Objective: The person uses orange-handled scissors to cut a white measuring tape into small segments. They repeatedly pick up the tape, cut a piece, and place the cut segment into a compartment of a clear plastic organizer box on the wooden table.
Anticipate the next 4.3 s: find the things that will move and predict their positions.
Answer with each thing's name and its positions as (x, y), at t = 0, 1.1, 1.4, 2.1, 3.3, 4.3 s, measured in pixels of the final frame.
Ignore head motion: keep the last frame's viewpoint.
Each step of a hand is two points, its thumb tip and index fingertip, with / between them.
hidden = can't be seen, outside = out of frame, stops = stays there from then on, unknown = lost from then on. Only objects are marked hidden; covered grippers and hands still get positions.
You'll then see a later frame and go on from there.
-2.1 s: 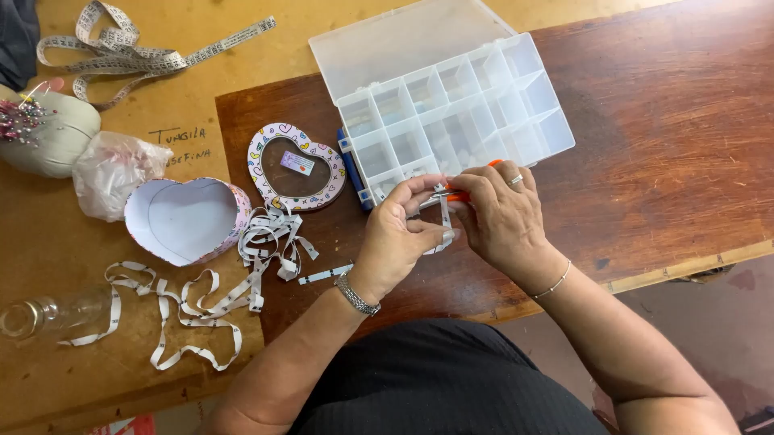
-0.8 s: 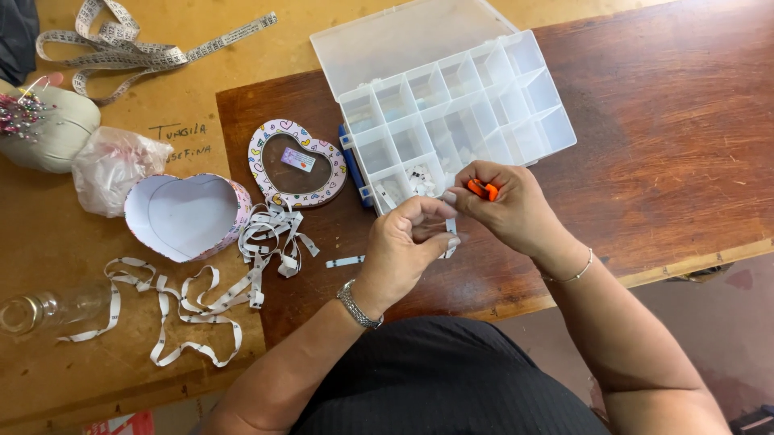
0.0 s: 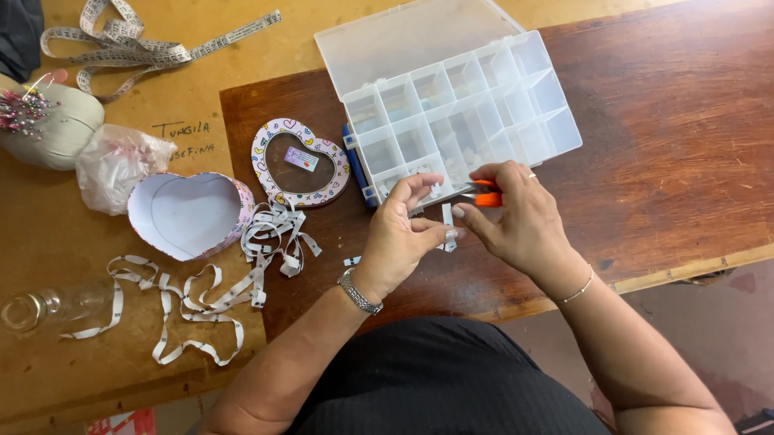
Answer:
orange-handled scissors: (483, 195) (468, 199) (457, 198) (478, 181) (458, 198) (478, 194)
left hand: (454, 231)/(436, 173) (458, 227)/(448, 177) (456, 230)/(443, 177) (455, 237)/(441, 199) (456, 239)/(444, 179) (455, 236)/(450, 181)
right hand: (458, 209)/(479, 180) (460, 204)/(462, 181) (451, 200)/(453, 183) (453, 181)/(445, 182) (451, 202)/(456, 186) (468, 202)/(474, 174)

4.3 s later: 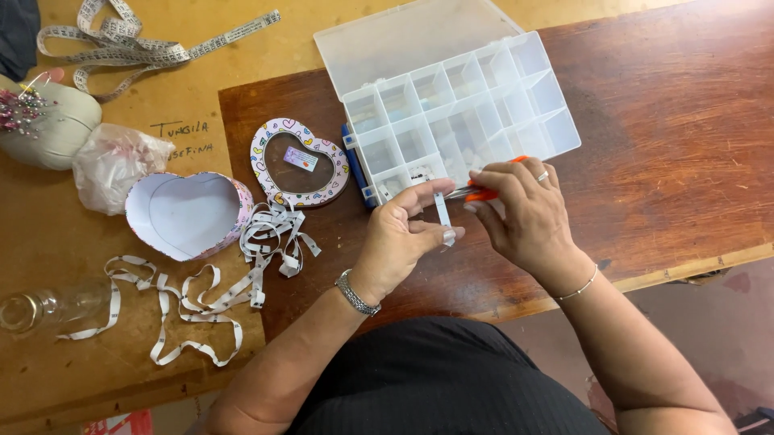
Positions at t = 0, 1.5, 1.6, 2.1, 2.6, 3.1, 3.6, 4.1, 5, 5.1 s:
orange-handled scissors: (478, 193) (478, 200) (470, 202) (485, 194) (466, 185) (474, 199) (460, 201) (490, 199) (469, 202) (462, 203)
left hand: (455, 235)/(450, 181) (453, 231)/(451, 185) (456, 230)/(450, 182) (451, 233)/(437, 170) (452, 228)/(433, 179) (457, 228)/(448, 180) (455, 228)/(446, 173) (452, 230)/(427, 161) (458, 226)/(453, 178) (460, 226)/(451, 175)
right hand: (468, 201)/(474, 173) (470, 206)/(473, 182) (463, 209)/(466, 185) (457, 203)/(475, 176) (456, 191)/(443, 177) (469, 202)/(469, 180) (456, 204)/(458, 187) (465, 206)/(476, 185) (465, 206)/(464, 184) (458, 206)/(457, 184)

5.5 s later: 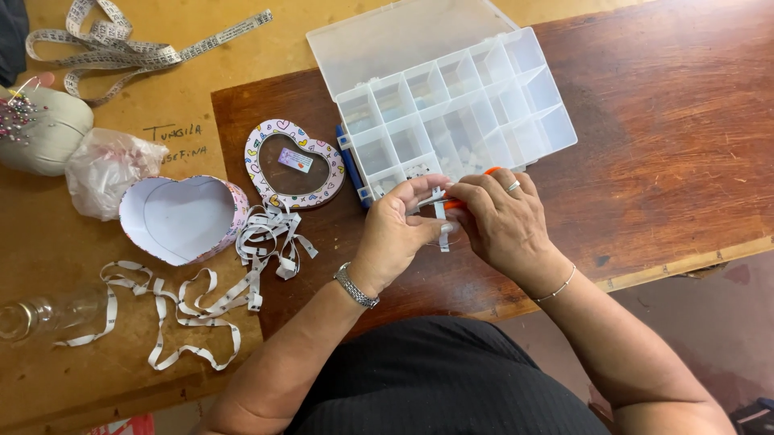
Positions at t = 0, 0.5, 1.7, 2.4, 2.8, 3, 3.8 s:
orange-handled scissors: (455, 202) (491, 192) (454, 200) (482, 206) (506, 225) (497, 238) hidden
left hand: (451, 226)/(442, 174) (451, 224)/(428, 165) (451, 227)/(439, 171) (412, 162)/(415, 156) (422, 223)/(435, 202) (394, 307)/(397, 280) (343, 309)/(340, 286)
right hand: (446, 206)/(452, 187) (460, 202)/(476, 179) (450, 203)/(450, 186) (455, 218)/(465, 181) (477, 224)/(482, 204) (472, 233)/(474, 221) (719, 264)/(707, 241)

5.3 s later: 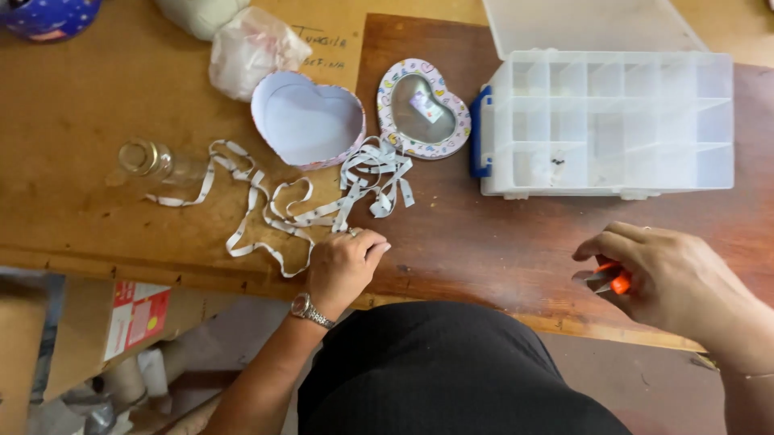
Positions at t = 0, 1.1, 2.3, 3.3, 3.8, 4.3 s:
orange-handled scissors: (611, 278) (546, 293) (530, 301) (519, 304) (514, 268) (554, 241)
long white printed tape strip: (374, 176) (374, 176) (372, 174) (291, 153) (437, 197) (428, 209)
left hand: (386, 244)/(380, 248) (262, 239)/(268, 247) (389, 208)/(369, 215) (224, 135)/(224, 134) (430, 220)/(436, 216) (408, 201)/(420, 189)
right hand: (601, 275)/(582, 254) (525, 300)/(509, 272) (510, 303)/(498, 283) (500, 306)/(491, 281) (475, 271)/(476, 213) (513, 235)/(516, 246)

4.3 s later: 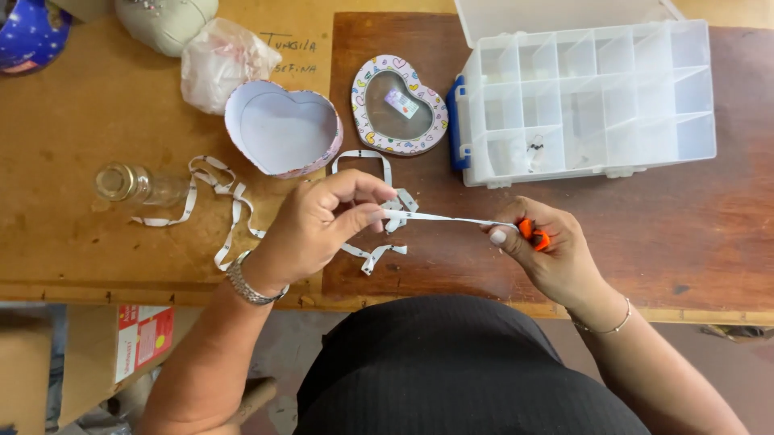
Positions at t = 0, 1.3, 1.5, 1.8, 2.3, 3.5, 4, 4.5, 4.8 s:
orange-handled scissors: (533, 234) (544, 225) (550, 227) (554, 206) (548, 205) (524, 194) (544, 185) (554, 178) (565, 172)
long white printed tape strip: (405, 215) (398, 209) (396, 209) (521, 227) (523, 209) (512, 206) (510, 207) (522, 199) (519, 192)
left hand: (382, 211)/(392, 198) (493, 232)/(503, 216) (508, 226)/(491, 212) (506, 244)/(508, 236) (516, 222)/(520, 177) (510, 216)/(512, 164) (506, 207)/(502, 141) (511, 218)/(503, 193) (516, 214)/(519, 162)
right hand: (493, 232)/(497, 242) (506, 214)/(496, 219) (501, 215)/(499, 222) (509, 197)/(508, 189) (530, 212)/(551, 178) (517, 199)/(522, 174) (528, 187)/(543, 165) (523, 172)/(516, 173) (542, 176)/(560, 143)

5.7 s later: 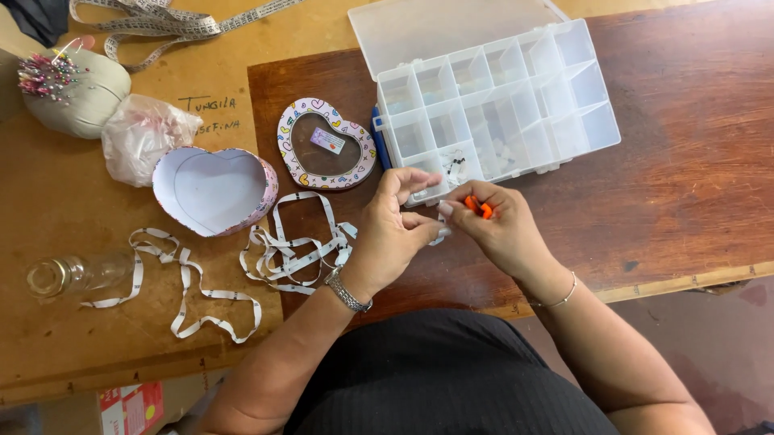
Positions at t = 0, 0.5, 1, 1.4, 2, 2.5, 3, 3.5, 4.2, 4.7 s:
orange-handled scissors: (479, 208) (475, 198) (474, 205) (481, 195) (489, 193) (458, 200) (482, 193) (467, 196) (457, 195) (476, 199)
long white printed tape strip: (440, 232) (436, 220) (435, 232) (446, 229) (444, 218) (440, 221) (448, 223) (436, 210) (440, 217) (443, 220)
left hand: (447, 229)/(427, 175) (451, 234)/(441, 181) (446, 226)/(424, 160) (454, 240)/(436, 192) (456, 232)/(452, 191) (451, 230)/(435, 169) (450, 234)/(428, 166) (447, 222)/(438, 168) (444, 227)/(434, 168) (446, 226)/(424, 162)
right hand: (448, 211)/(441, 212) (460, 206)/(470, 176) (451, 213)/(470, 184) (450, 187)/(449, 189) (474, 206)/(485, 169) (452, 202)/(456, 185) (450, 191)/(447, 193) (462, 200)/(463, 173) (451, 198)/(456, 181) (450, 201)/(449, 200)

